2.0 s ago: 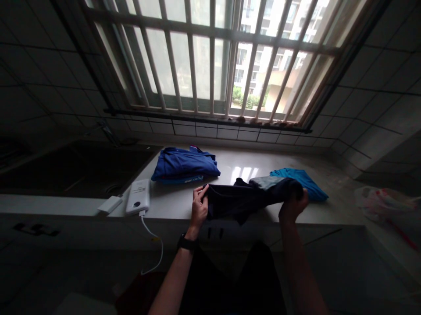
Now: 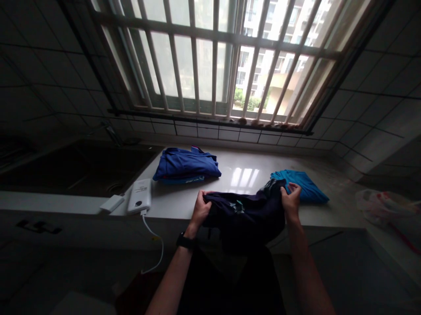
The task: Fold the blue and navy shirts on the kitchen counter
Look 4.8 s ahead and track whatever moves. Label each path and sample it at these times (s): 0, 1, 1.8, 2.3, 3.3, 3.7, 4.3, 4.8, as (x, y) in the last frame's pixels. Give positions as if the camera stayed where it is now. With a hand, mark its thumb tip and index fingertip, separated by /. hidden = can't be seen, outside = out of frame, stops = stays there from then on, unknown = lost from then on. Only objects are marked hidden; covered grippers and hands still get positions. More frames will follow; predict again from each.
navy T-shirt with patterned sleeves: (246, 217) (238, 217) (263, 236) (236, 235) (239, 205) (243, 202) (245, 208) (242, 210)
left hand: (212, 201)/(208, 196) (222, 206)/(222, 193) (252, 242)/(254, 208) (235, 197)/(235, 198) (200, 164)/(194, 166) (211, 151)/(207, 152) (216, 162)/(212, 160) (252, 167)/(243, 166)
right hand: (282, 187)/(286, 182) (259, 196)/(257, 198) (262, 195)/(258, 196) (252, 208)/(249, 196) (293, 184)/(289, 180) (290, 167)/(287, 158) (288, 178)/(279, 180) (246, 215)/(241, 202)

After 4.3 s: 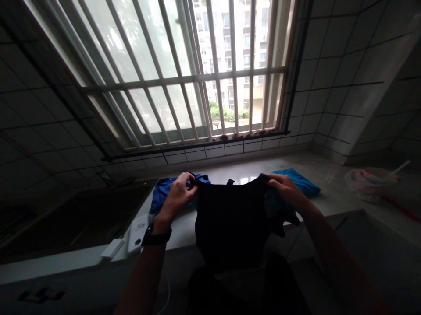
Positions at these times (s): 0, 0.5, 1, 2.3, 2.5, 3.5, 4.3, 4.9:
navy T-shirt with patterned sleeves: (233, 220) (223, 224) (231, 235) (236, 232) (235, 231) (234, 207) (239, 219) (235, 220)
left hand: (200, 183)/(196, 183) (222, 183)/(219, 182) (226, 199)/(222, 187) (199, 230)/(199, 213) (194, 215)/(196, 216) (206, 179)/(203, 163) (218, 209)/(219, 201) (218, 209)/(218, 201)
right hand: (263, 182)/(258, 186) (227, 228)/(221, 217) (240, 207)/(243, 206) (273, 200)/(270, 196) (274, 200)/(273, 197) (259, 167)/(255, 158) (265, 187)/(266, 182) (244, 185)/(241, 185)

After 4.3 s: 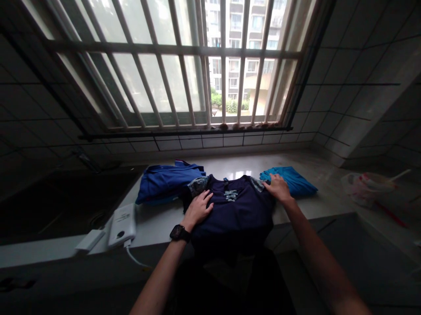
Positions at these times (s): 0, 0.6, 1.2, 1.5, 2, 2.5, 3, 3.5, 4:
navy T-shirt with patterned sleeves: (233, 214) (229, 216) (220, 215) (220, 215) (220, 216) (231, 218) (231, 223) (231, 204) (230, 219)
left hand: (212, 204)/(213, 195) (212, 204)/(213, 195) (190, 195)/(184, 192) (184, 190)/(184, 193) (188, 191)/(187, 194) (230, 216)/(232, 204) (213, 207)/(212, 203) (209, 172)/(210, 167) (209, 220)/(216, 219)
right hand: (262, 184)/(263, 178) (242, 181)/(239, 180) (236, 205)/(233, 195) (236, 206)/(233, 195) (236, 205)/(232, 196) (240, 207)/(233, 198) (241, 204)/(239, 198) (247, 174)/(247, 171) (251, 221)/(246, 218)

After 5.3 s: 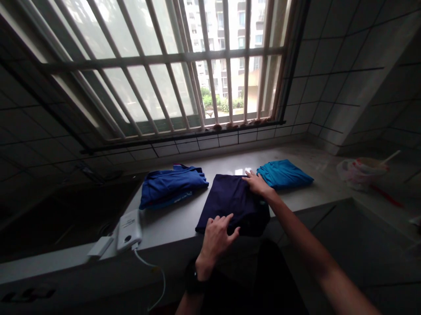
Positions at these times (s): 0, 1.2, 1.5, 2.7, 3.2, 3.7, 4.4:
navy T-shirt with patterned sleeves: (234, 204) (229, 195) (228, 201) (240, 190) (233, 189) (231, 189) (219, 204)
left hand: (235, 229)/(231, 215) (217, 205)/(218, 194) (222, 223)/(220, 208) (232, 186)/(226, 189) (225, 188)/(223, 181) (222, 191)/(222, 186) (205, 206)/(201, 201)

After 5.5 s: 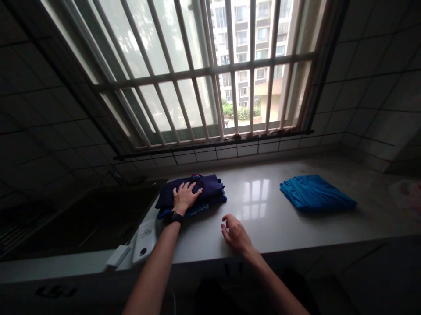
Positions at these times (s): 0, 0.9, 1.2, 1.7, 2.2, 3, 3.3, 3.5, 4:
turquoise blue shirt: (316, 192) (316, 192) (316, 192) (316, 192) (316, 192) (316, 192) (312, 192) (306, 192) (270, 191)
left hand: (199, 190)/(196, 184) (227, 225)/(227, 221) (227, 226)/(226, 222) (229, 227)/(227, 223) (229, 228)/(227, 222) (232, 230)/(229, 231) (232, 231)/(230, 231) (232, 230)/(230, 231) (232, 230)/(230, 228)
right hand: (224, 225)/(221, 223) (226, 225)/(223, 227) (224, 225)/(222, 226) (224, 225)/(222, 225) (224, 225)/(222, 225) (286, 190)/(285, 186) (306, 193)/(308, 193) (308, 185)/(307, 186) (291, 142)/(286, 153)

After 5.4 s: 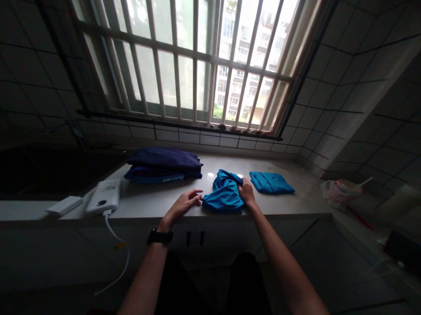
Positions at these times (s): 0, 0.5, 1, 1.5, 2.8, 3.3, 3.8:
turquoise blue shirt: (224, 192) (232, 192) (231, 190) (227, 189) (229, 188) (227, 189) (225, 188)
left hand: (203, 196)/(205, 193) (204, 205)/(203, 203) (204, 198)/(202, 200) (204, 203)/(201, 200) (205, 207)/(202, 205) (206, 201)/(206, 203) (206, 202)/(205, 207)
right hand: (240, 183)/(237, 181) (251, 177)/(247, 179) (246, 177)/(240, 181) (242, 179)/(238, 182) (243, 180)/(237, 184) (245, 181)/(239, 184) (239, 180)/(239, 184)

